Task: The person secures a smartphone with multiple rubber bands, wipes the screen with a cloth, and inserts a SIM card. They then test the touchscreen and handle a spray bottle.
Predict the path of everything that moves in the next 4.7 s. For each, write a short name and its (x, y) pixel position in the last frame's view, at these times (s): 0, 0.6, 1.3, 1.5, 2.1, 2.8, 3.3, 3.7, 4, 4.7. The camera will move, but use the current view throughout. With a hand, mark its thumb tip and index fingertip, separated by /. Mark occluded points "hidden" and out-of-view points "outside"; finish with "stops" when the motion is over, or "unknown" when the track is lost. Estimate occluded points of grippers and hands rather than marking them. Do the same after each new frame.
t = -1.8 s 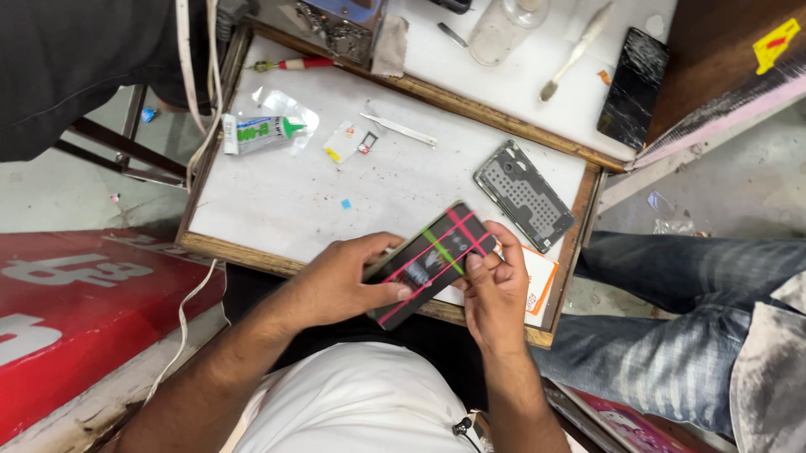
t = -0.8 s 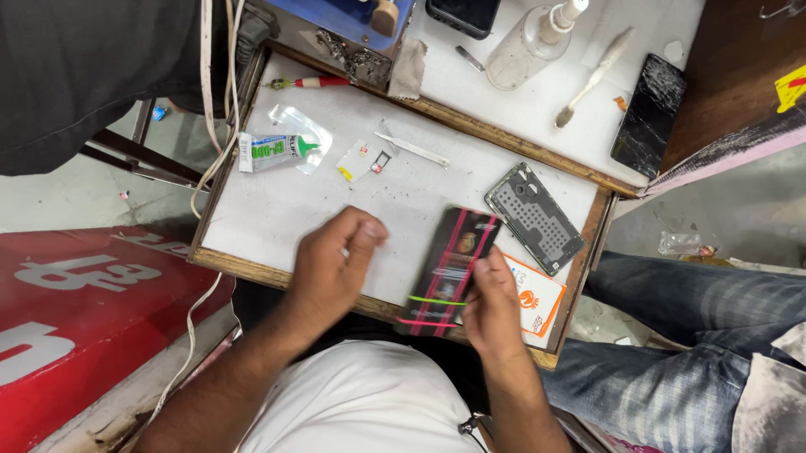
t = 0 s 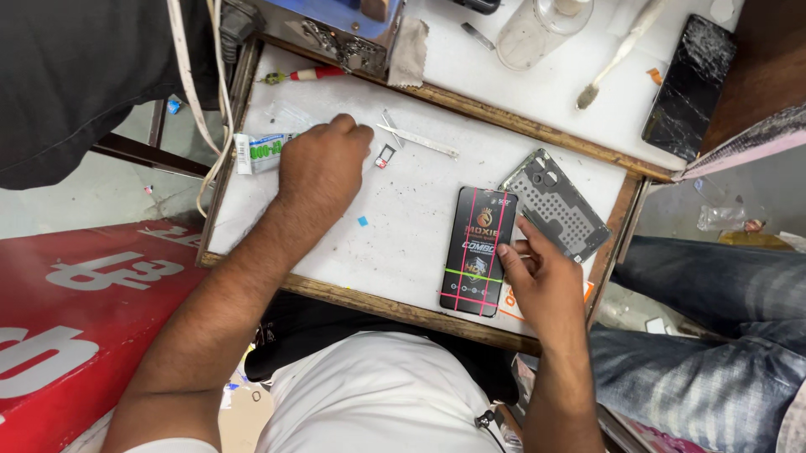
smartphone wrapped in rubber bands: (479, 252) (459, 281) (459, 281) (459, 281) (459, 281) (459, 281) (459, 281) (459, 281) (459, 281) (475, 250)
SIM tray with red edge: (385, 155) (399, 169) (416, 188) (414, 205) (411, 214) (409, 214) (413, 220) (413, 218) (414, 226) (414, 242)
small SIM card: hidden hidden hidden (386, 215) (396, 229) (399, 225) (406, 232) (407, 227) (410, 231) (406, 248)
left hand: (353, 152)/(360, 144) (327, 168)/(325, 154) (362, 218)/(365, 203) (381, 217)/(385, 198) (394, 231)/(393, 208) (395, 225)/(396, 212) (397, 232)/(402, 215) (402, 233)/(406, 211) (409, 233)/(410, 221) (408, 247)/(410, 239)
right hand: (501, 250)/(518, 220) (380, 161)/(370, 150) (420, 187)/(415, 186) (420, 204)/(414, 200) (419, 215)/(411, 210) (413, 222)/(408, 214) (421, 229)/(415, 223) (423, 227)/(420, 220) (431, 238)/(431, 221) (480, 241)/(503, 199)

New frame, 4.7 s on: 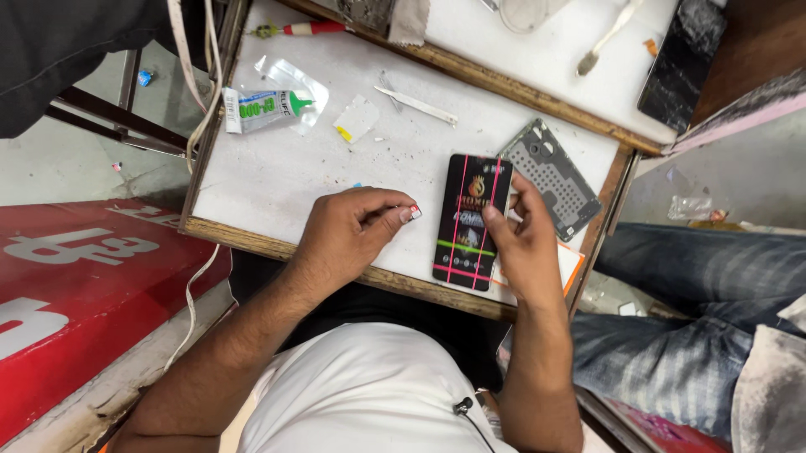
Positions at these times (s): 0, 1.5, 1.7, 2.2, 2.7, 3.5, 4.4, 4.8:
smartphone wrapped in rubber bands: (472, 223) (474, 266) (479, 277) (476, 289) (472, 272) (467, 273) (385, 241) (320, 235)
SIM tray with red edge: (412, 213) hidden (451, 242) hidden hidden hidden hidden hidden
left hand: (410, 214)/(411, 207) (445, 230)/(433, 218) (443, 241)/(444, 213) (438, 258)/(454, 236) (439, 240)/(439, 227) (438, 248)/(443, 232) (368, 241)/(374, 212) (313, 226)/(318, 189)
right hand: (480, 212)/(504, 170) (493, 251)/(522, 201) (496, 257)/(515, 202) (492, 266)/(513, 212) (494, 266)/(532, 222) (492, 273)/(540, 235) (480, 247)/(496, 206) (555, 204)/(550, 210)

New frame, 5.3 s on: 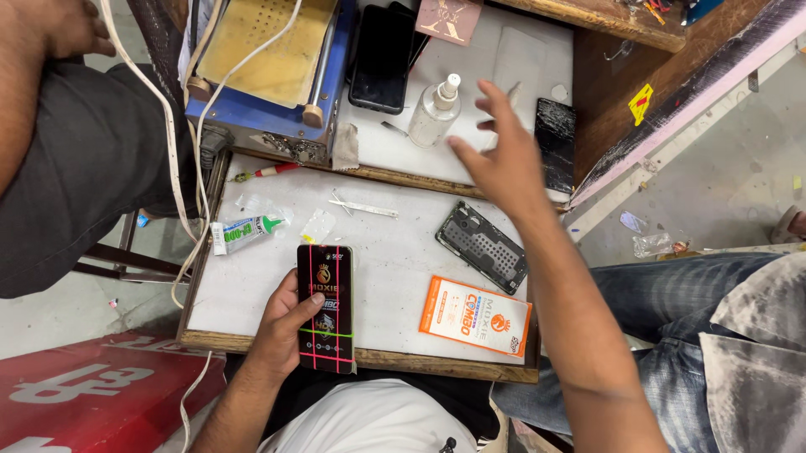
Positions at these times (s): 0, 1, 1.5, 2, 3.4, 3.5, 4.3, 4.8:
smartphone wrapped in rubber bands: (326, 308) (330, 298) (328, 297) (331, 299) (300, 304) (307, 312) (378, 342) (351, 306)
pink rubber band: hidden hidden hidden hidden (425, 218) (428, 218) (402, 259) (381, 292)
left hand: (322, 298)/(327, 267) (326, 286)/(330, 260) (324, 284)/(327, 259) (324, 285)/(328, 261) (295, 297)/(294, 273) (302, 294)/(304, 271) (373, 330)/(388, 308) (363, 292)/(352, 264)
right hand: (450, 142)/(482, 84) (469, 15)/(481, 34) outside outside (428, 228)/(430, 222) (431, 225)/(434, 222) (400, 297)/(394, 296) (433, 343)/(434, 317)

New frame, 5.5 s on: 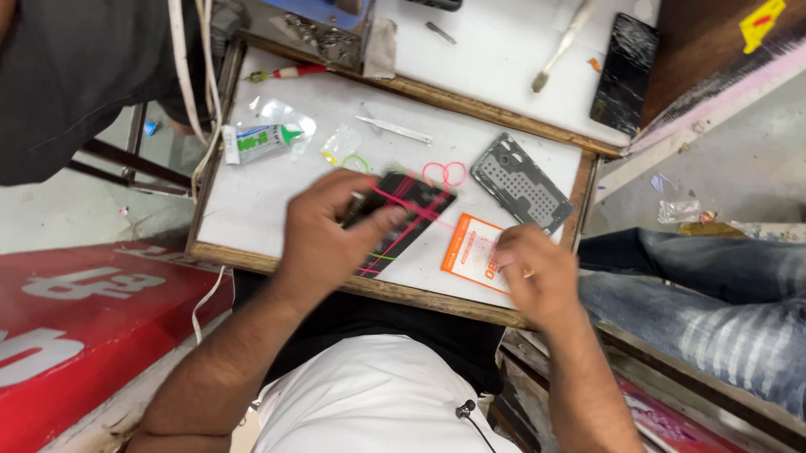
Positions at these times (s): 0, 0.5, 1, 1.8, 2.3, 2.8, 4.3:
smartphone wrapped in rubber bands: (397, 224) (427, 221) (425, 254) (432, 259) (445, 260) (397, 287) (394, 283)
pink rubber band: (426, 213) (428, 209) (435, 212) (452, 232) (463, 260) (421, 260) (430, 256)
pink rubber band: (435, 174) (435, 174) (435, 174) (435, 174) (435, 174) (435, 174) (443, 273)
left hand: (406, 217)/(392, 188) (429, 217)/(425, 207) (422, 221)/(430, 204) (440, 246)/(443, 220) (447, 272)/(435, 233) (397, 298)/(389, 269) (392, 285)/(399, 258)
right hand: (498, 253)/(498, 252) (437, 288)/(429, 214) (475, 225)/(482, 184) (499, 228)/(485, 210) (481, 216)/(462, 236) (423, 264)/(434, 232) (483, 285)/(452, 267)

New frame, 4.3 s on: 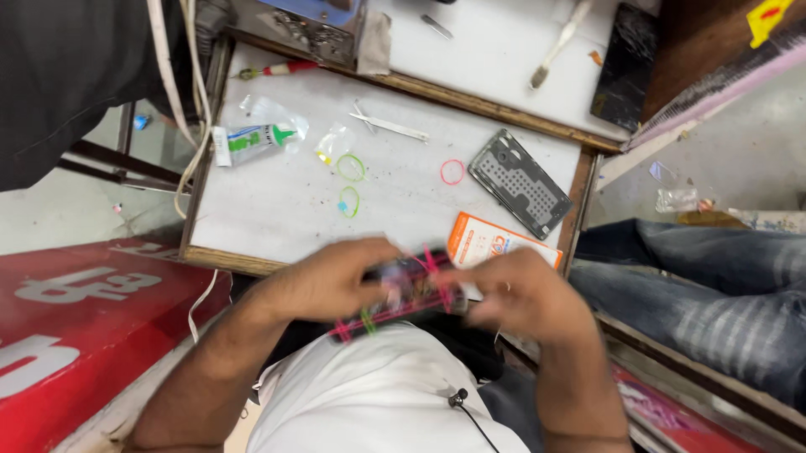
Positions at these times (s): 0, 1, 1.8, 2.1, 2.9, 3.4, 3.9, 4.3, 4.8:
smartphone wrapped in rubber bands: (397, 294) (468, 239) (428, 239) (431, 251) (423, 255) (427, 251) (457, 240) (456, 240) (446, 247)
pink rubber band: (432, 268) (481, 240) (443, 194) (446, 203) (442, 205) (445, 208) (499, 206) (494, 212) (488, 226)
pink rubber band: (445, 287) hidden (437, 216) (445, 227) (434, 227) (434, 232) (479, 224) (477, 227) (472, 236)
left hand: (394, 297)/(401, 270) (428, 246)/(440, 232) (422, 240)/(432, 220) (427, 245)/(437, 229) (423, 244)/(429, 208) (428, 251)/(427, 207) (409, 277)/(416, 237) (406, 271)/(411, 240) (391, 265)/(398, 238)
right hand: (484, 298)/(454, 279) (592, 207)/(491, 180) (477, 243)/(487, 217) (469, 248)/(481, 243) (468, 261)/(498, 208) (464, 263)/(480, 207) (491, 250)/(481, 215) (504, 258)/(484, 221) (536, 264)/(491, 225)

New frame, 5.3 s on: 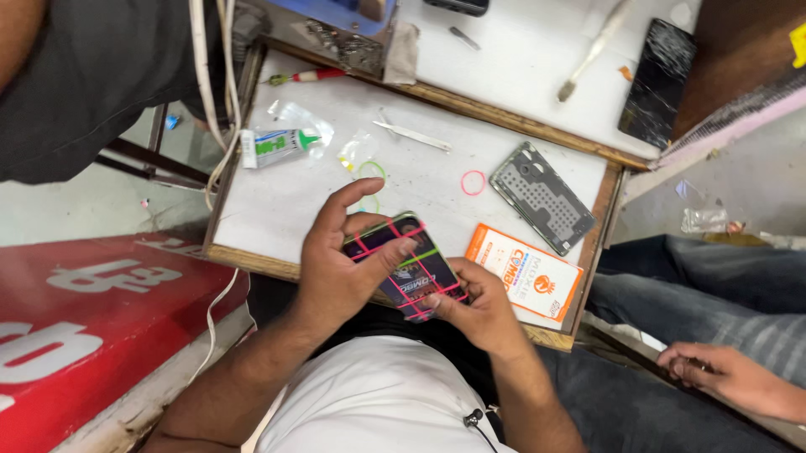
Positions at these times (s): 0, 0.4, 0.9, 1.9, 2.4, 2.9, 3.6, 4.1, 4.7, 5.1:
smartphone wrapped in rubber bands: (405, 266) (412, 257) (424, 299) (417, 337) (417, 340) (418, 336) (408, 281) (416, 336) (399, 340) (388, 242)
pink rubber band: (454, 274) (415, 310) (396, 354) (364, 363) (365, 365) (367, 363) (370, 331) (364, 356) (351, 373) (364, 300)
pink rubber band: (442, 270) (415, 292) (411, 335) (388, 359) (389, 361) (391, 358) (388, 313) (389, 355) (374, 364) (375, 282)
pink rubber band: (472, 182) (472, 182) (472, 182) (472, 182) (472, 182) (472, 182) (472, 182) (472, 182) (472, 182) (454, 203)
left hand: (403, 248)/(377, 188) (400, 266)/(405, 230) (413, 288)/(423, 237) (426, 336)/(418, 299) (426, 333)/(417, 295) (426, 333)/(443, 243) (402, 259)/(418, 248) (430, 340)/(423, 323) (390, 351)/(404, 324) (371, 260)/(382, 237)
right hand: (434, 299)/(433, 270) (447, 279)/(435, 256) (488, 250)/(479, 233) (474, 276)/(443, 299) (459, 272)/(440, 300) (457, 271)/(442, 295) (458, 277)/(477, 231) (472, 287)/(450, 303) (469, 212)/(475, 197) (465, 210)/(464, 211)

